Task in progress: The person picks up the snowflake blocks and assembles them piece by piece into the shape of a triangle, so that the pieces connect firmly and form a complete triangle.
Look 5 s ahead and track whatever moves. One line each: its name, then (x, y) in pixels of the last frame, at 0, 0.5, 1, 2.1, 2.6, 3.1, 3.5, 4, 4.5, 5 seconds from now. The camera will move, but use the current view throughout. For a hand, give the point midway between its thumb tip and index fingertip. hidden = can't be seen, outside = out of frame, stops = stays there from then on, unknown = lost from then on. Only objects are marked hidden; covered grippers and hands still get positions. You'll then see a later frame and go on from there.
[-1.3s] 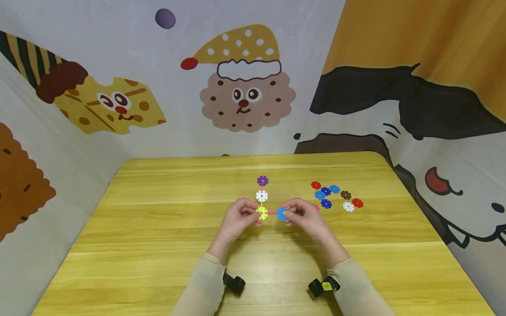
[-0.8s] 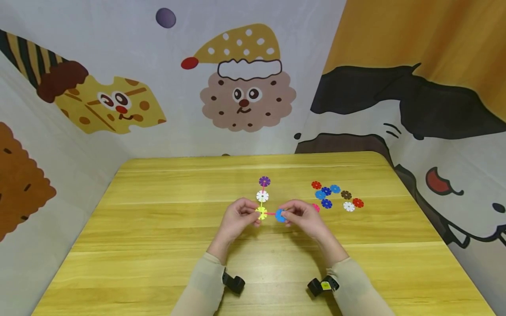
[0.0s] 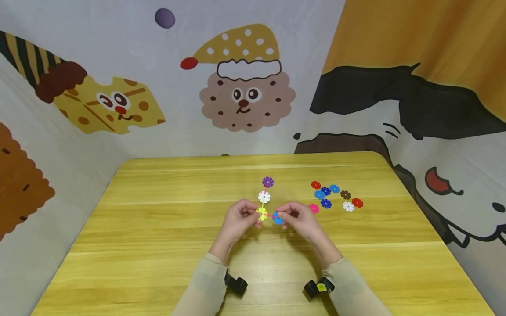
multicolored snowflake block assembly: (263, 206) (261, 201) (255, 201) (254, 201) (250, 201) stops
light blue snowflake block: (278, 218) (276, 211) (271, 210) (269, 213) stops
white snowflake block: (349, 206) (349, 206) (349, 206) (349, 206) (349, 206) (349, 206) (348, 206) (349, 207) (342, 211) (291, 214)
left hand: (261, 214) (265, 214) (273, 210) (271, 212) stops
right hand: (279, 214) (280, 206) (276, 206) (287, 206) (323, 202) (354, 201) (353, 205) (352, 208) (346, 209) (294, 215)

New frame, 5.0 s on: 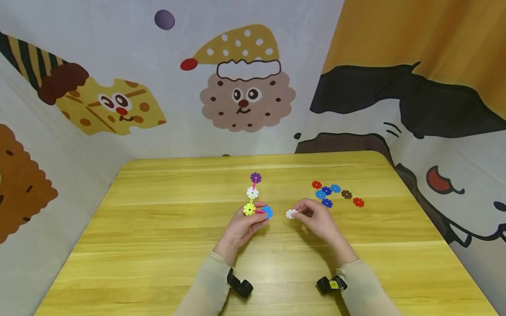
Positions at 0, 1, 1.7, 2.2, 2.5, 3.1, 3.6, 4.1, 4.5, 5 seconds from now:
white snowflake block: (291, 213) (277, 217) (274, 215) (273, 213) (272, 213) (270, 212) (268, 212) (267, 211) (268, 211) (271, 212)
pink snowflake block: (315, 208) (315, 208) (315, 208) (315, 208) (315, 208) (315, 208) (314, 208) (315, 211) (306, 213) (285, 214)
right hand: (295, 214) (281, 220) (277, 219) (277, 215) (279, 214) (316, 209) (317, 208) (316, 212) (307, 212) (286, 213)

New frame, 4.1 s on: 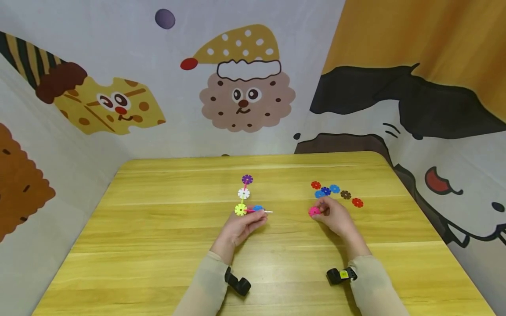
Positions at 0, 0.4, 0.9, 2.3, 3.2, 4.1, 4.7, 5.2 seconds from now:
pink snowflake block: (315, 212) (306, 214) (285, 214) (282, 219) (280, 217) stops
right hand: (316, 212) (307, 212) (286, 213) (282, 217) (280, 214) (343, 205) (365, 200) (360, 201)

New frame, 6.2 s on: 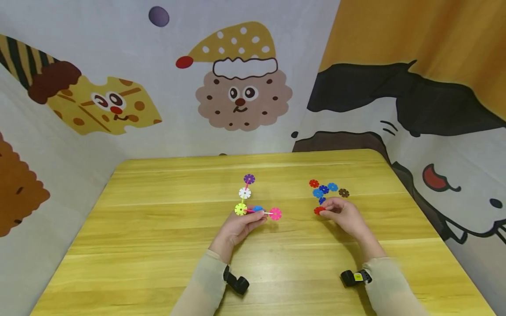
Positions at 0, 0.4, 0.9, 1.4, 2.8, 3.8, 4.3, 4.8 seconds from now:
multicolored snowflake block assembly: (243, 202) (243, 202) (243, 203) (244, 202) (250, 214) (249, 222) stops
light blue snowflake block: (258, 209) (258, 210) (258, 210) (260, 209) (268, 219) (267, 226) stops
white snowflake block: (267, 213) (268, 213) (267, 213) (269, 213) (277, 218) (274, 224) stops
pink snowflake block: (275, 213) (276, 214) (275, 213) (277, 214) (285, 216) (282, 221) stops
red snowflake block: (319, 211) (291, 212) (287, 214) (288, 214) (294, 214) (291, 218) (288, 221) (289, 222)
left hand: (264, 214) (265, 214) (265, 215) (266, 214) (244, 192) (247, 198) stops
right hand: (323, 211) (295, 217) (289, 218) (289, 218) (297, 218) (294, 220) (313, 208) (331, 205)

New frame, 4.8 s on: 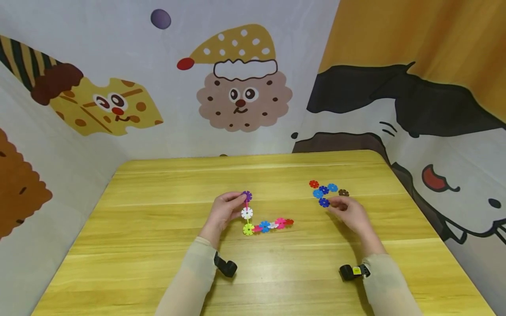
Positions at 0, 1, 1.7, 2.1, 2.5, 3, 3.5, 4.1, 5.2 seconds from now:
dark blue snowflake block: (324, 203) (322, 205) (271, 201) (259, 198) stops
left hand: (248, 197) (247, 195) (247, 195) (248, 196) (248, 196) (248, 197) (253, 195) (255, 198) (259, 199)
right hand: (330, 205) (326, 205) (274, 201) (263, 199) (260, 198) (259, 199) (259, 197) (272, 194) (322, 192)

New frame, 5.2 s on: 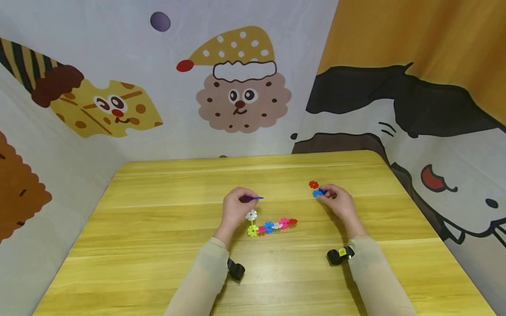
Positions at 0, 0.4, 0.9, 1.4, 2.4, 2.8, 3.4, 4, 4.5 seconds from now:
light blue snowflake block: (318, 194) (318, 194) (318, 194) (301, 200) (267, 199) (266, 199) stops
right hand: (322, 193) (320, 193) (321, 194) (302, 198) (268, 197) (267, 195) (269, 190) (307, 190) (344, 190)

